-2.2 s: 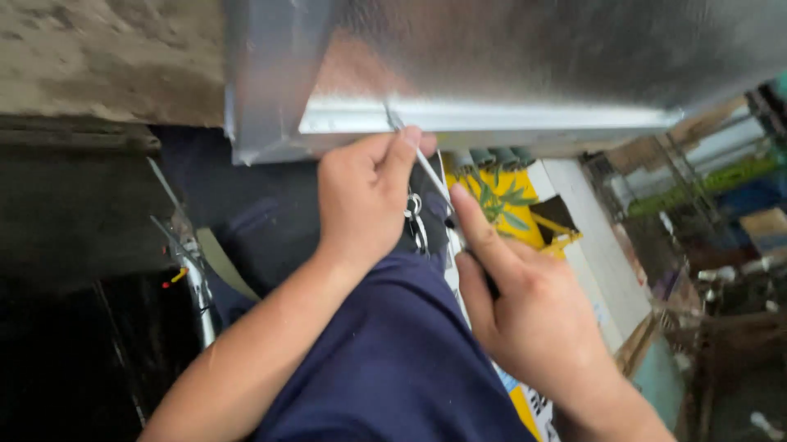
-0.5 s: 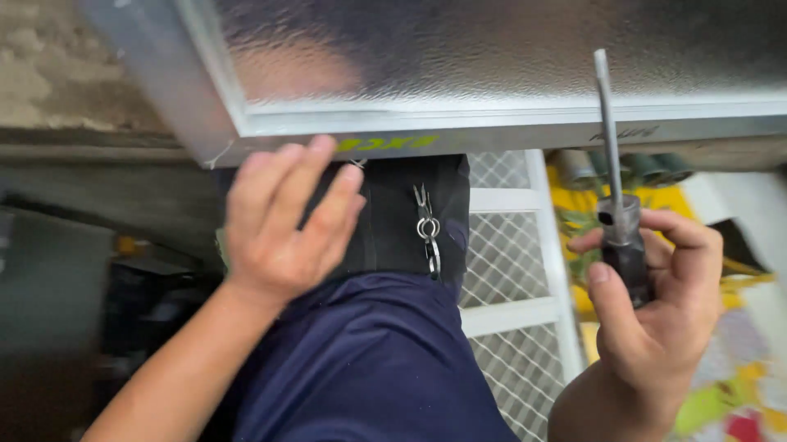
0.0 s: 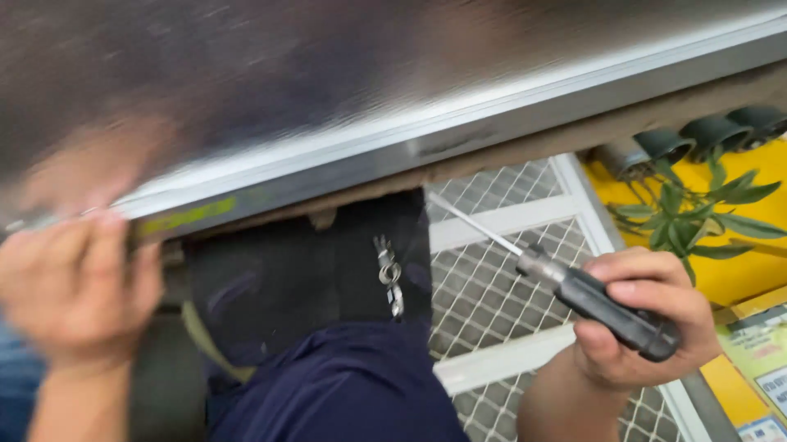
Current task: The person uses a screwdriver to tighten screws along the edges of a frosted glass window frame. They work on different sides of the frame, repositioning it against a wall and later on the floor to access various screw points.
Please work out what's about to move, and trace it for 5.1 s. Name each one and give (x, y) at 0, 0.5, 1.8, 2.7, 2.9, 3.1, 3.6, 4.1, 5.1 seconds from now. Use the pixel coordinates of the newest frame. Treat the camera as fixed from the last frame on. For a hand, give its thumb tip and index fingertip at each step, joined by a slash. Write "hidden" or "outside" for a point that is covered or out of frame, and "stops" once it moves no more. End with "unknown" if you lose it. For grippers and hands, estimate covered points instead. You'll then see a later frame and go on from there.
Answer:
black-handled screwdriver: (559, 277) (711, 233) (643, 196) (611, 157) (601, 147) (592, 144) (599, 135) (577, 141) outside
aluminium-framed frosted glass window: (344, 86) (385, 36) (406, 47) (406, 47) (406, 47) (406, 47) (406, 47) (406, 47) (656, 42)
left hand: (153, 249)/(119, 219) (190, 228)/(143, 192) (519, 135)/(586, 29) (442, 145)/(539, 5) (442, 137)/outside (446, 129)/outside (444, 132)/outside (474, 130)/(542, 14) (581, 131)/(585, 43)
right hand: (586, 322)/(623, 287) outside/(766, 255) (660, 239)/(666, 181) (624, 199)/(615, 128) (622, 193)/(612, 119) (609, 184)/(598, 118) (624, 193)/(612, 107) (584, 184)/(583, 122) outside

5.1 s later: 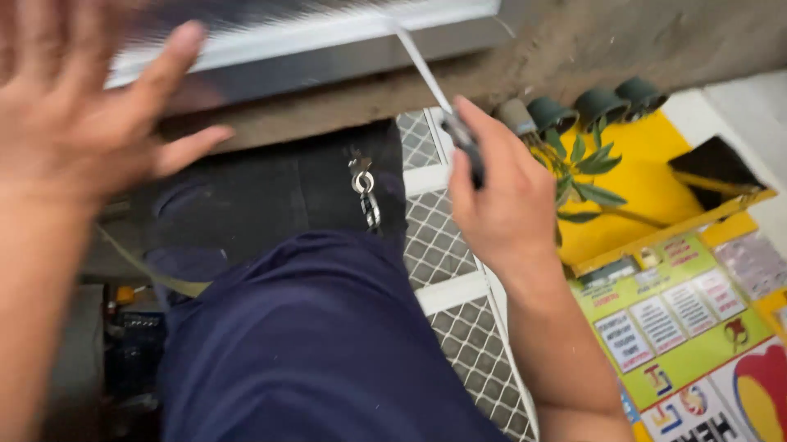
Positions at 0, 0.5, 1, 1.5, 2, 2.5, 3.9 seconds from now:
black-handled screwdriver: (450, 118) (462, 90) (441, 54) (444, 71) (438, 79) (447, 77) (405, 70)
aluminium-framed frosted glass window: (258, 37) outside stops
left hand: (231, 131)/(198, 30) (349, 47)/outside (340, 48)/outside (329, 57)/outside (360, 39)/outside (356, 40)/outside (349, 56)/outside
right hand: (463, 154)/(464, 105) (475, 130)/(470, 66) (458, 92)/(456, 42) (455, 102)/(456, 50) (441, 114)/(446, 65) (451, 107)/(453, 63) (417, 114)/(417, 66)

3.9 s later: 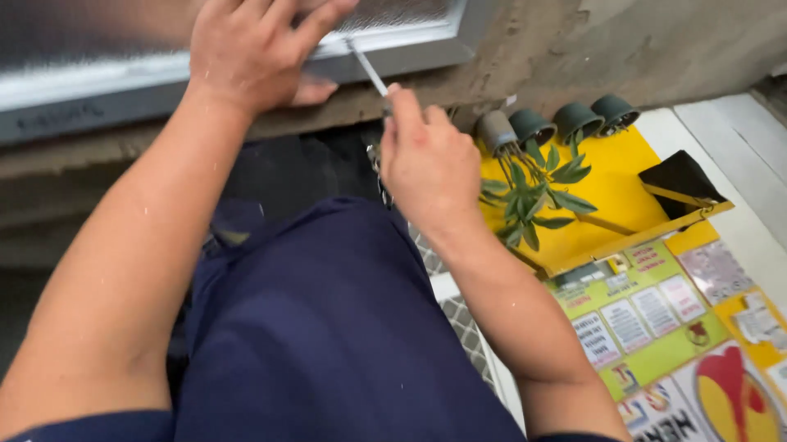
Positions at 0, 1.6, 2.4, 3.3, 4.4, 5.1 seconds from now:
black-handled screwdriver: (386, 101) (381, 111) (403, 108) (474, 124) (409, 97) (403, 136)
right hand: (394, 133)/(395, 98) (391, 127)/(386, 98) (416, 134)/(405, 91) (512, 173)/(500, 157) (456, 173)/(439, 144) (446, 176)/(437, 186)

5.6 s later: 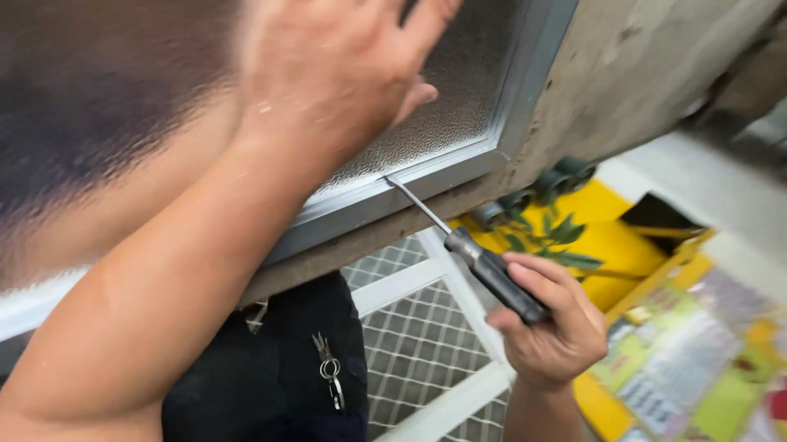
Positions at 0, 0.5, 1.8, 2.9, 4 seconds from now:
black-handled screwdriver: (467, 249) (455, 247) (430, 240) (416, 250) (409, 262)
right hand: (493, 313)/(517, 268) (490, 284)/(465, 237) (454, 268)/(433, 228) (435, 274)/(416, 235) (432, 286)/(415, 246)

